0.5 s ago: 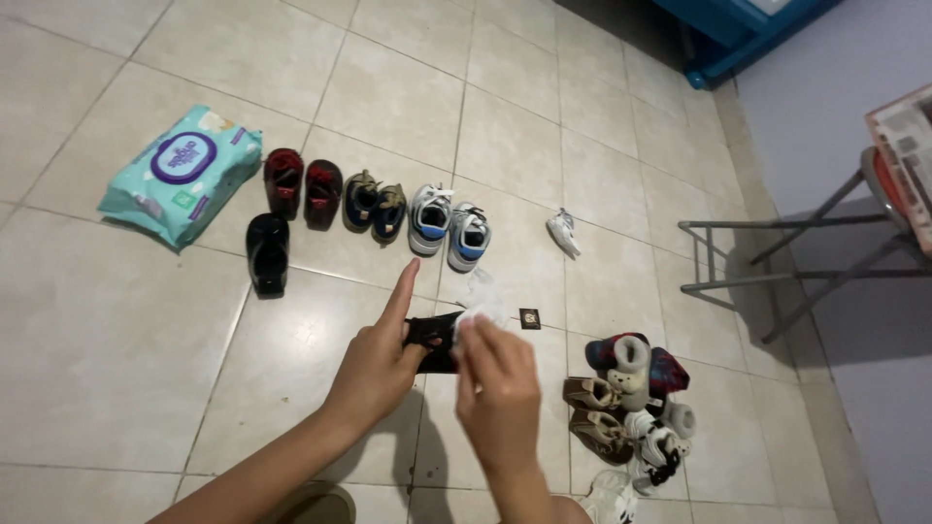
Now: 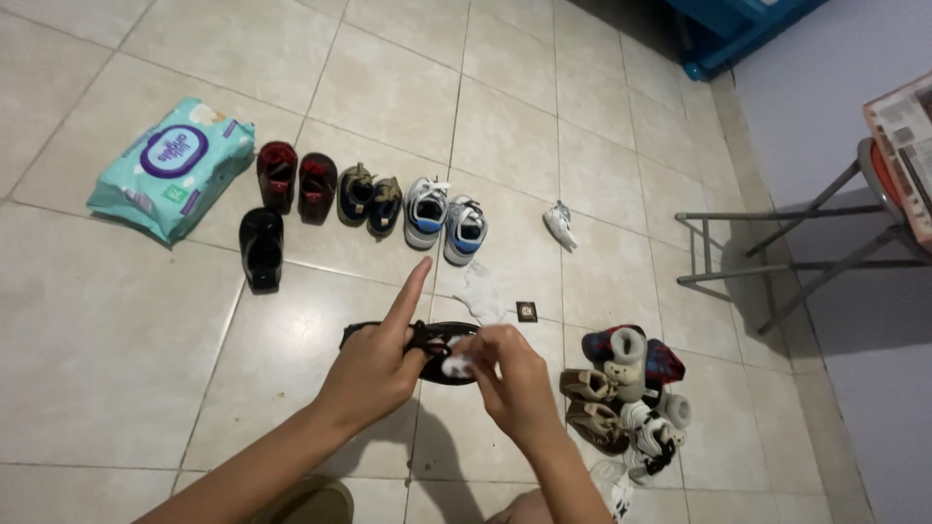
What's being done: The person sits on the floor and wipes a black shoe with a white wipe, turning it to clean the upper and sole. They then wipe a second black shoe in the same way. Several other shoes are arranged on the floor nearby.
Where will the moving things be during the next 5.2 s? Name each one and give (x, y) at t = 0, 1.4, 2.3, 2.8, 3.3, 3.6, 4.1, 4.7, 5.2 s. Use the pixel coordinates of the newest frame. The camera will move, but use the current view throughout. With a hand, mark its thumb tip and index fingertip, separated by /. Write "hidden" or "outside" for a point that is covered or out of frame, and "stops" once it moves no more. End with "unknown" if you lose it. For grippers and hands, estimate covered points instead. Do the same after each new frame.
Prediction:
black patent shoe: (419, 352) (428, 303) (423, 310) (409, 323) (397, 316) (397, 306) (385, 306) (383, 319) (390, 323)
crumpled white wipe: (457, 362) (459, 313) (482, 285) (465, 299) (471, 293) (437, 325) (454, 331) (410, 285) (405, 302)
left hand: (413, 353)/(417, 252) (406, 313)/(393, 258) (423, 344)/(416, 275) (422, 347)/(418, 286) (409, 349)/(423, 297) (392, 345)/(408, 326) (372, 308)/(379, 288) (383, 299)/(375, 288) (387, 301)/(382, 291)
right hand: (470, 364)/(472, 349) (447, 337)/(453, 313) (483, 311)/(475, 294) (478, 314)/(478, 300) (481, 308)/(482, 292) (451, 330)/(443, 315) (466, 340)/(457, 332) (414, 292)/(414, 284) (407, 319)/(406, 303)

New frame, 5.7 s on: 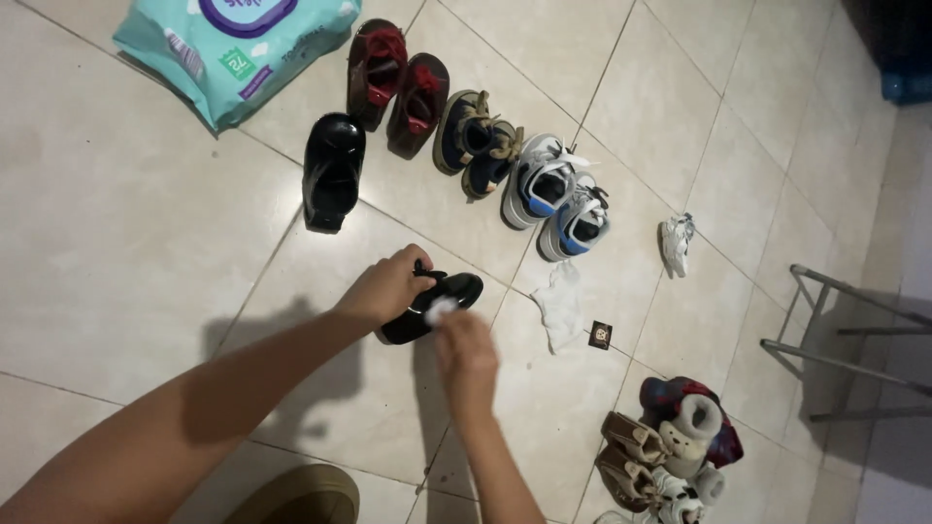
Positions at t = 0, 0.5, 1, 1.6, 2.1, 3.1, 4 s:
black patent shoe: (427, 306) (428, 305) (432, 306) (436, 305) (440, 304) (423, 286) (421, 280)
crumpled white wipe: (440, 310) (469, 287) (474, 282) (433, 310) (439, 302) (401, 311) (410, 304)
left hand: (433, 279)/(424, 266) (436, 281)/(429, 263) (438, 283)/(431, 261) (442, 280)/(436, 257) (445, 273)/(435, 252) (430, 243)/(401, 221) (418, 236)/(397, 217)
right hand: (443, 330)/(444, 312) (471, 297)/(475, 281) (475, 294)/(478, 280) (434, 320)/(437, 309) (443, 311)/(445, 295) (406, 332)/(400, 311) (421, 325)/(411, 306)

